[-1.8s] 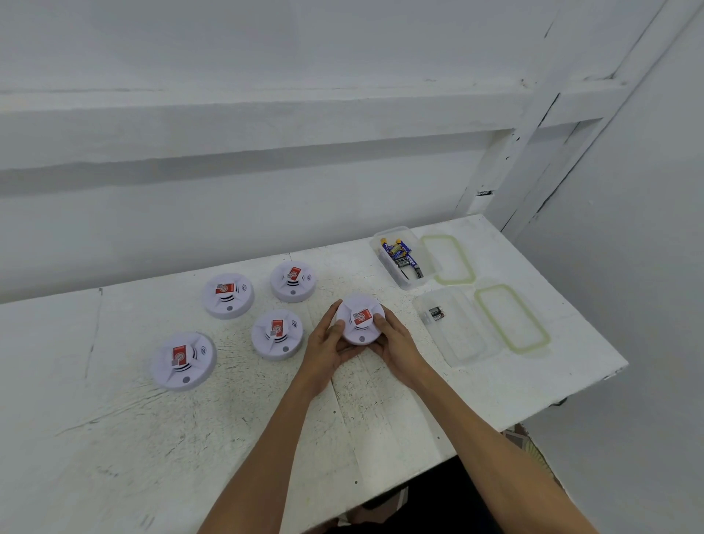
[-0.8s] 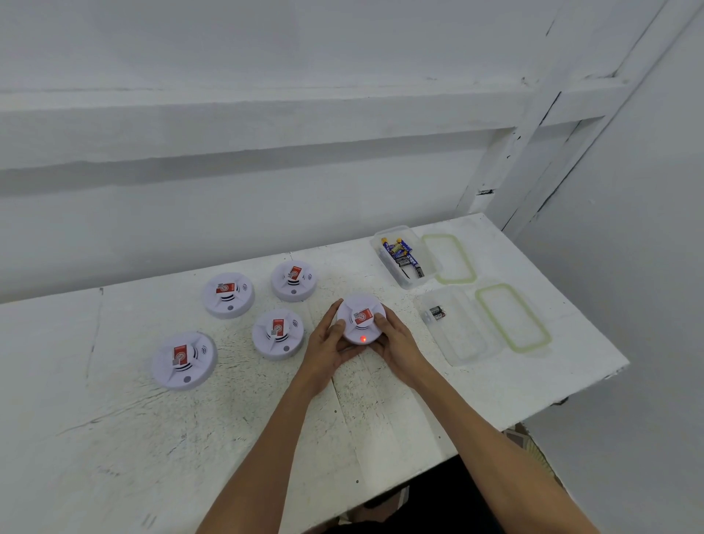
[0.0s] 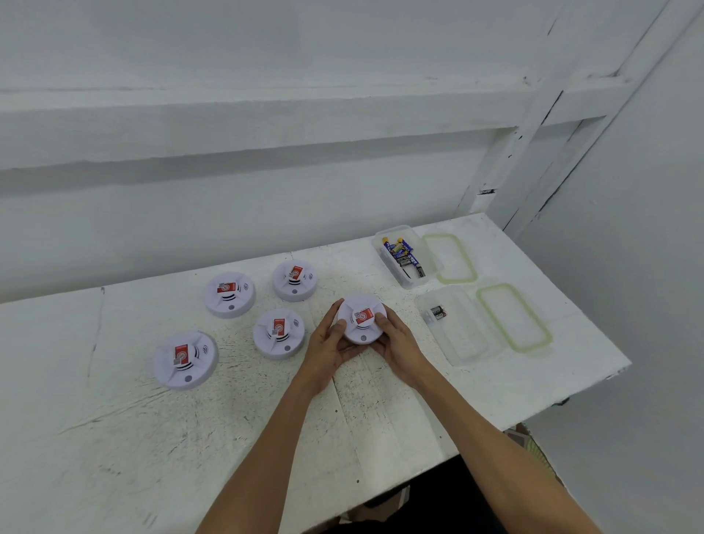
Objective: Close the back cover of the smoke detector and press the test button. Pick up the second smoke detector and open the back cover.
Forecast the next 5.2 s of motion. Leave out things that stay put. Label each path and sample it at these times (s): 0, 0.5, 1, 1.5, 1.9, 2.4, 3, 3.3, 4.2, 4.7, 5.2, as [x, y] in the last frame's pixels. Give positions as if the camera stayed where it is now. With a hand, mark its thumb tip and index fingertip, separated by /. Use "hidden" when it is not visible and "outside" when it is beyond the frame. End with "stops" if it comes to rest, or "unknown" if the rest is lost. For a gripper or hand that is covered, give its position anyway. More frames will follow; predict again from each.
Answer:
white round smoke detector: [362, 318] [363, 318] [362, 318] [353, 307] [271, 269] [144, 301] [137, 317] stops
white round smoke detector: [229, 294] [229, 294] [229, 294] [229, 294] [229, 294] [229, 294] [229, 294] [229, 294] [227, 287] [264, 278] [323, 294]
white plastic back cover: hidden hidden hidden hidden hidden hidden hidden hidden hidden [265, 277] [324, 291]
left hand: [344, 322]/[344, 304] [345, 322]/[344, 304] [344, 322]/[344, 304] [337, 311]/[336, 295] [256, 275]/[251, 267] [157, 333]/[129, 299] [145, 339]/[114, 325] [157, 333]/[101, 309] [210, 321]/[203, 288] [241, 281]/[242, 262] [307, 290]/[307, 276]
right hand: [377, 317]/[370, 305] [376, 316]/[370, 305] [376, 316]/[370, 306] [368, 302]/[364, 296] [278, 286]/[287, 261] [159, 324]/[170, 295] [172, 317]/[169, 315] [175, 301]/[169, 290] [243, 302]/[249, 272] [285, 264]/[286, 279] [346, 286]/[349, 287]

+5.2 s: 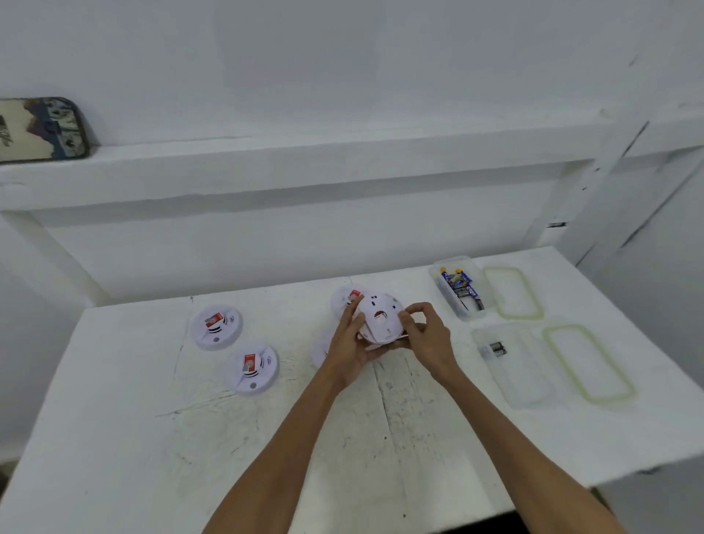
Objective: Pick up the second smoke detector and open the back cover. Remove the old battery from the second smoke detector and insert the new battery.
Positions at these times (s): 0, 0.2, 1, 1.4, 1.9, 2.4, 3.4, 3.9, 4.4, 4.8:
white round smoke detector: [381, 319] [396, 334] [410, 348] [410, 348] [410, 348] [409, 349] [407, 350] [416, 345] stops
white plastic back cover: [382, 317] [399, 334] [416, 343] [417, 343] [443, 339] [445, 350] stops
red and black battery: hidden hidden hidden hidden [407, 340] [407, 340] [402, 345] [410, 338] [427, 331] [431, 333]
left hand: [366, 315]/[366, 300] [380, 331]/[393, 330] [393, 340]/[402, 340] [392, 341]/[402, 340] [389, 342]/[400, 340] [389, 341]/[401, 338] [387, 346]/[396, 340] [396, 335]/[410, 335] [394, 336]/[413, 339] [421, 358]/[410, 332]
right hand: [403, 314]/[407, 315] [418, 330]/[421, 325] [403, 359]/[424, 338] [403, 362]/[424, 341] [429, 352]/[450, 350] [424, 344]/[428, 332] [413, 334]/[420, 341] [420, 330]/[425, 340] [416, 337]/[434, 328] [430, 331]/[437, 330]

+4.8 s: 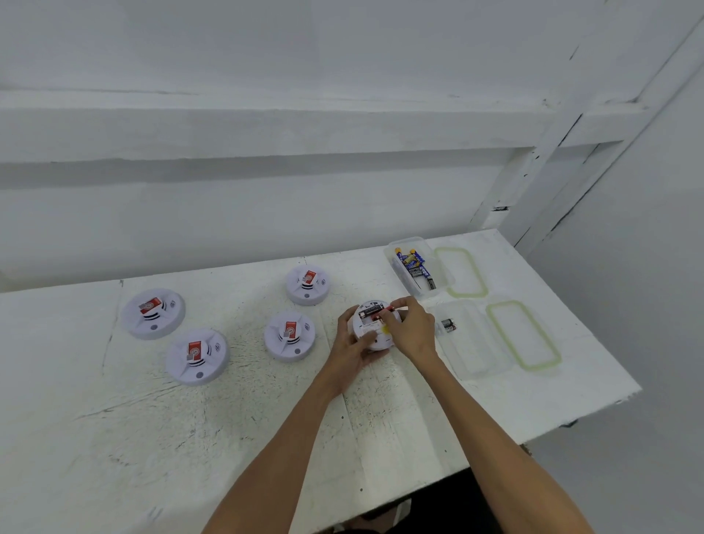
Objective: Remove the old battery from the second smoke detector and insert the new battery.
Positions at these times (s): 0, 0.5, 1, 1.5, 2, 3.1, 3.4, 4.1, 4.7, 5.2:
red and black battery: [386, 312] [390, 308] [457, 338] [453, 331] stops
black battery: [370, 312] [372, 311] [374, 314] [375, 314] [377, 316] [375, 318] [375, 319] [467, 328] [459, 343] [456, 339]
left hand: [376, 337]/[365, 312] [372, 337]/[360, 309] [373, 338]/[365, 311] [374, 337]/[366, 310] [376, 340]/[368, 310] [374, 346]/[373, 311] [377, 339]/[369, 312] [376, 341]/[368, 311] [375, 341]/[369, 312] [367, 329]/[356, 300]
right hand: [385, 310]/[391, 309] [403, 306]/[408, 305] [464, 327]/[468, 334] [453, 334]/[461, 330] [390, 311]/[396, 305] [370, 318]/[373, 317] [374, 321]/[371, 315] [471, 328]/[470, 319] [461, 345]/[468, 337] [459, 292]/[454, 292]

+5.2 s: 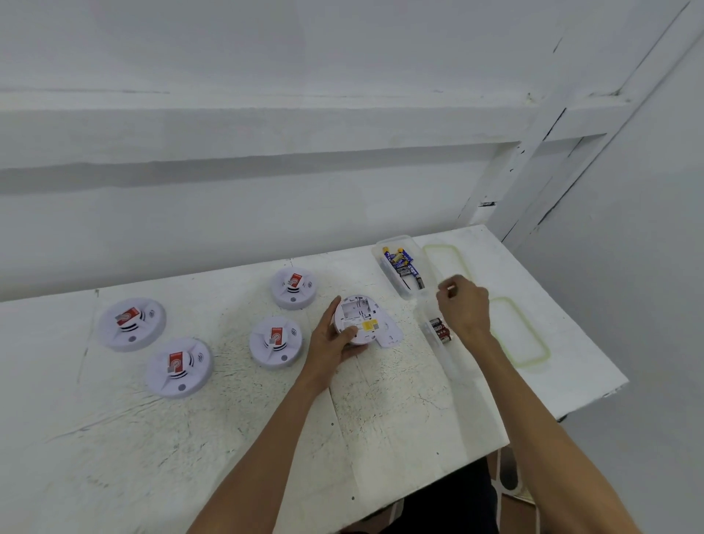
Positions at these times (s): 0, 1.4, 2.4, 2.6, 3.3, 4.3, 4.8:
white round smoke detector: [357, 319] [351, 311] [348, 313] [345, 311] [349, 314] stops
black and silver battery: hidden [411, 269] [349, 305] [343, 307] [347, 307] stops
left hand: [355, 332]/[343, 303] [346, 321]/[336, 296] [345, 321]/[334, 293] [344, 318]/[335, 291] [341, 319]/[335, 296] [356, 323]/[337, 298] [358, 323]/[337, 296]
right hand: [447, 292]/[441, 292] [411, 274]/[414, 268] [355, 297]/[363, 299] [352, 302]/[355, 299] [364, 297]/[373, 299] [431, 279]/[427, 271] [411, 280]/[416, 273]

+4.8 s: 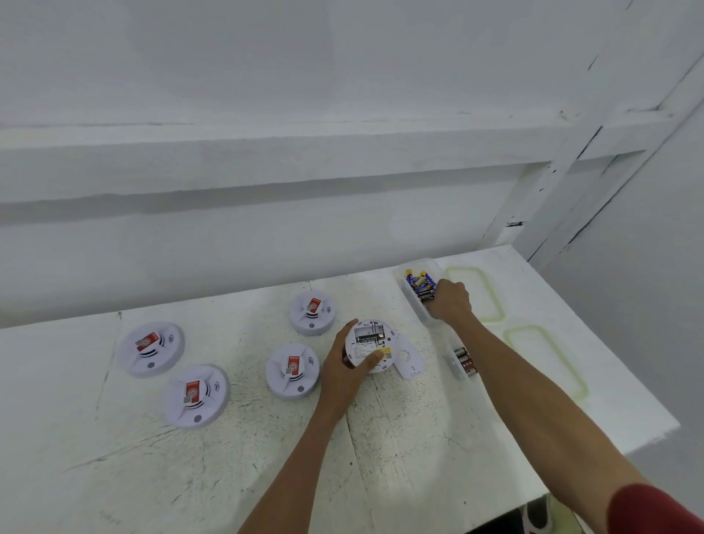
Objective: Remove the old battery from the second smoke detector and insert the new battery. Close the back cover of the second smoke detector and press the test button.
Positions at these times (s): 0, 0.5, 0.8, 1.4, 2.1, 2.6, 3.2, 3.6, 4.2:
white plastic back cover: [408, 359] [408, 359] [408, 359] [408, 359] [403, 353] [406, 342] [387, 343] [375, 343] [368, 346]
black and silver battery: [370, 338] [375, 339] [375, 340] [378, 344] [373, 339] [368, 336] [360, 336] [353, 339] hidden
black and silver battery: hidden [375, 313] [380, 332] [380, 339] [375, 334] [369, 331] [357, 332] [351, 334] hidden
left hand: [378, 354]/[356, 324] [378, 355]/[358, 332] [372, 349]/[361, 328] [371, 350]/[363, 329] [369, 349]/[355, 327] [355, 350]/[350, 327] [360, 366]/[343, 332] [351, 356]/[355, 345] [353, 355]/[351, 344]
right hand: [434, 306]/[440, 299] [373, 318]/[365, 306] [376, 333]/[365, 326] [403, 358]/[367, 326] [391, 366]/[407, 344] [398, 345]/[418, 340] [379, 358]/[395, 330] [370, 359]/[382, 331] [367, 363]/[371, 330]

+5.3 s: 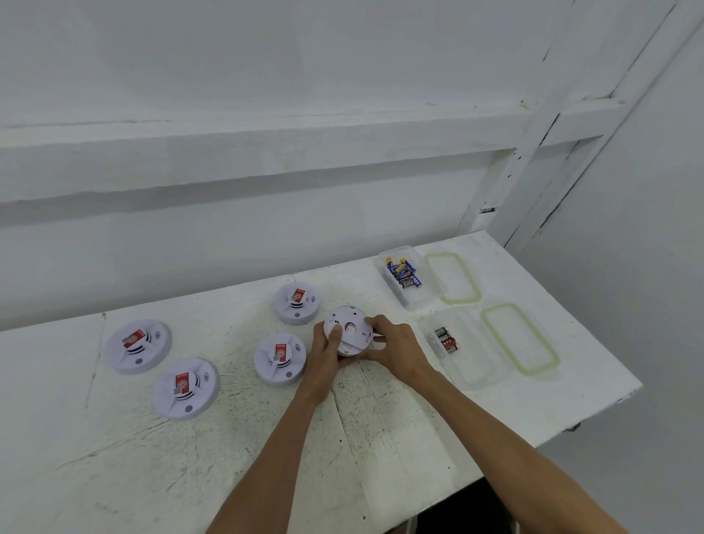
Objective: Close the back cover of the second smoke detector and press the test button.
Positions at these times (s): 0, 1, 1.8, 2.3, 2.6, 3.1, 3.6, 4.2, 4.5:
white round smoke detector: [348, 331] [345, 332] [352, 337] [352, 337] [352, 335] [356, 331] [355, 333] [363, 334] [360, 339]
white plastic back cover: [350, 329] [347, 329] [354, 332] [354, 333] [353, 332] [357, 331] [356, 332] [364, 332] [361, 337]
left hand: [335, 326]/[338, 320] [335, 329]/[334, 319] [329, 321]/[353, 326] [342, 329]/[343, 324] [341, 328]/[342, 323] [346, 327]/[347, 319] [343, 326]/[345, 321] [350, 330]/[348, 313] [342, 328]/[348, 318]
right hand: [355, 356]/[367, 325] [358, 350]/[363, 323] [345, 345]/[350, 316] [367, 351]/[367, 318] [383, 323]/[386, 313] [372, 322]/[361, 327] [371, 328]/[361, 328] [376, 321]/[365, 324] [378, 325]/[367, 323]

